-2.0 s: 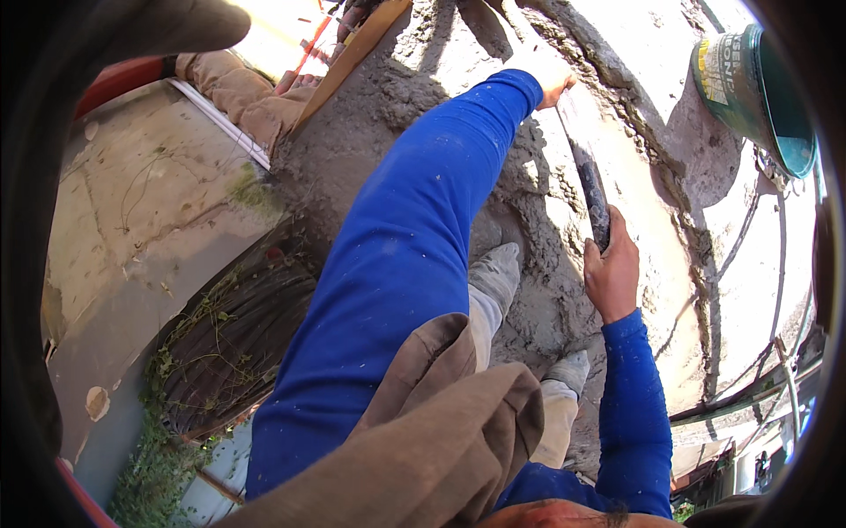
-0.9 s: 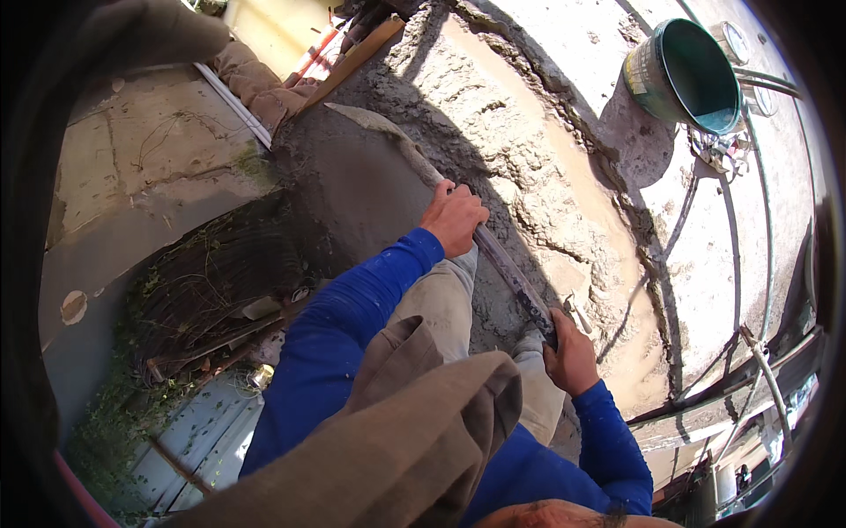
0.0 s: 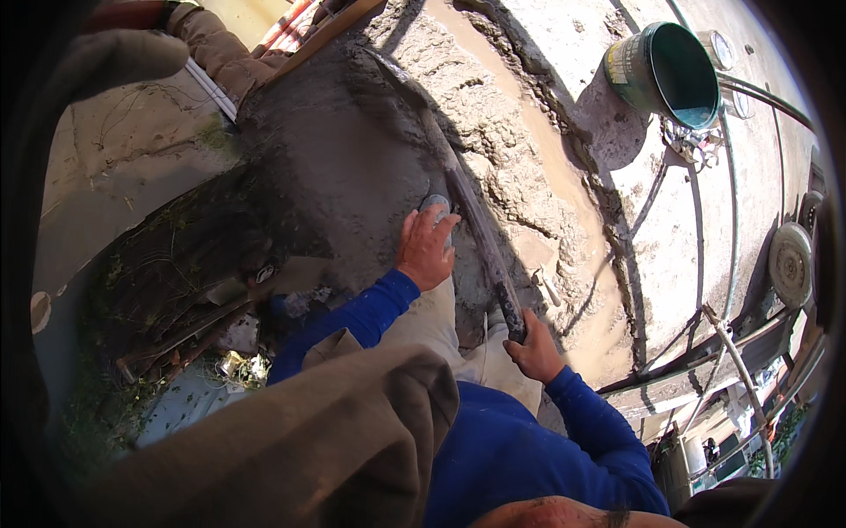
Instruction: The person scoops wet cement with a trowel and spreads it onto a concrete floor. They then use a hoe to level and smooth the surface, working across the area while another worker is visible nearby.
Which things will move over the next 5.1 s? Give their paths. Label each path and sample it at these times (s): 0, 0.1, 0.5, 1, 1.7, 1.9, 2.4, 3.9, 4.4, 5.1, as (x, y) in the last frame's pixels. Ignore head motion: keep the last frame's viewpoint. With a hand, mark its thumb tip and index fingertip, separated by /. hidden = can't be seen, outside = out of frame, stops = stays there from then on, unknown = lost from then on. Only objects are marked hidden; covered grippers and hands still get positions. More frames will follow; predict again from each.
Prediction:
long-handled shovel: (447, 161) (462, 165) (548, 175) (571, 172) (563, 217) (557, 240) (557, 325) (562, 365) (549, 342) (550, 335)
left hand: (451, 251)/(460, 223) (446, 287)/(454, 259) (447, 311)/(452, 291) (446, 303)/(447, 288) (400, 290)/(395, 278) (399, 287)/(394, 277) (430, 268)/(427, 255) (527, 368)/(553, 353) (515, 350)/(532, 334) (538, 334)/(546, 319)
right hand: (507, 345)/(517, 325) (511, 348)/(521, 329) (551, 348)/(560, 332) (583, 308)/(591, 296) (574, 324)/(586, 308) (566, 344)/(578, 328) (581, 408)/(586, 398) (532, 415)/(545, 382) (542, 364)/(548, 350) (563, 363)/(565, 356)

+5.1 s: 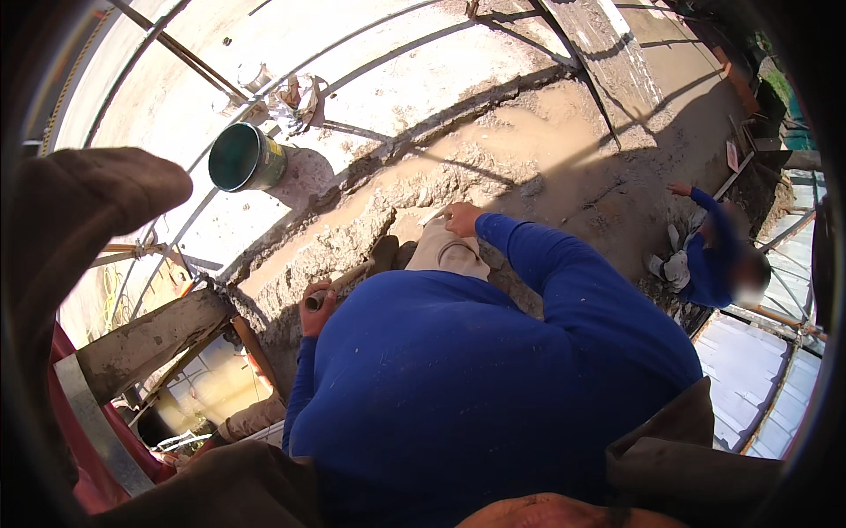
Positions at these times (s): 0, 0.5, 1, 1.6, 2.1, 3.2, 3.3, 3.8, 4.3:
long-handled shovel: (349, 276) (311, 322) (291, 367) (320, 268) (340, 224) (362, 259) (363, 260) (358, 310) (307, 389)
left hand: (333, 293)/(327, 285) (272, 359)/(269, 357) (269, 401)/(264, 403) (306, 292)/(295, 285) (341, 237)/(335, 228) (356, 297)/(350, 283) (354, 302)/(348, 288) (325, 339)/(314, 328) (284, 425)/(279, 432)
right hand: (445, 227)/(448, 221) (437, 223)/(439, 219) (419, 213)/(420, 210) (317, 266)/(309, 247) (339, 215)/(337, 201) (353, 254)/(350, 241) (353, 260)/(350, 248) (358, 299)/(352, 287) (370, 257)/(366, 248)

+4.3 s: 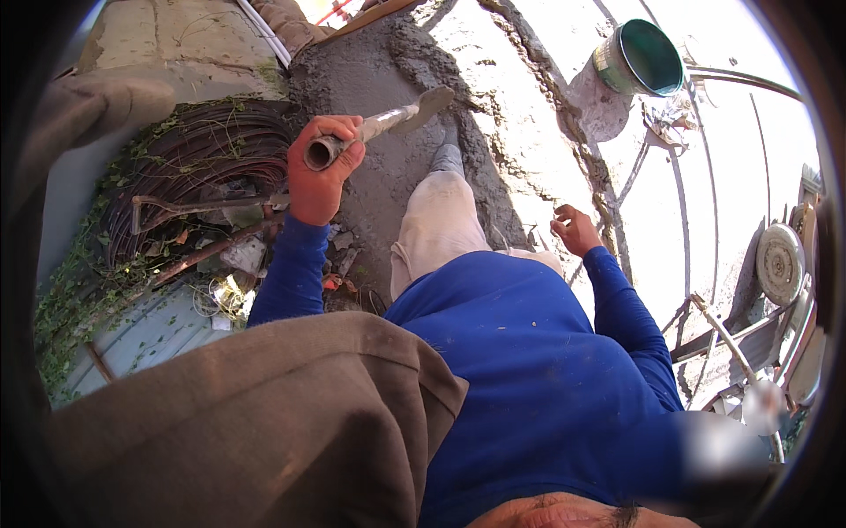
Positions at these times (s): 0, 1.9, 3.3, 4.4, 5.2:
long-handled shovel: (381, 123) (312, 113) stops
trowel with wooden handle: (531, 234) (531, 234) (529, 217) (515, 78) (523, 73)
left hand: (363, 145)/(351, 139) (423, 167)/(421, 160) (448, 234)/(452, 226) (373, 88)/(374, 90) (372, 101)/(374, 105)
right hand: (554, 224)/(558, 214) (563, 265)/(566, 256) (522, 247)/(524, 250) (528, 103)/(538, 111) (545, 94)/(564, 105)

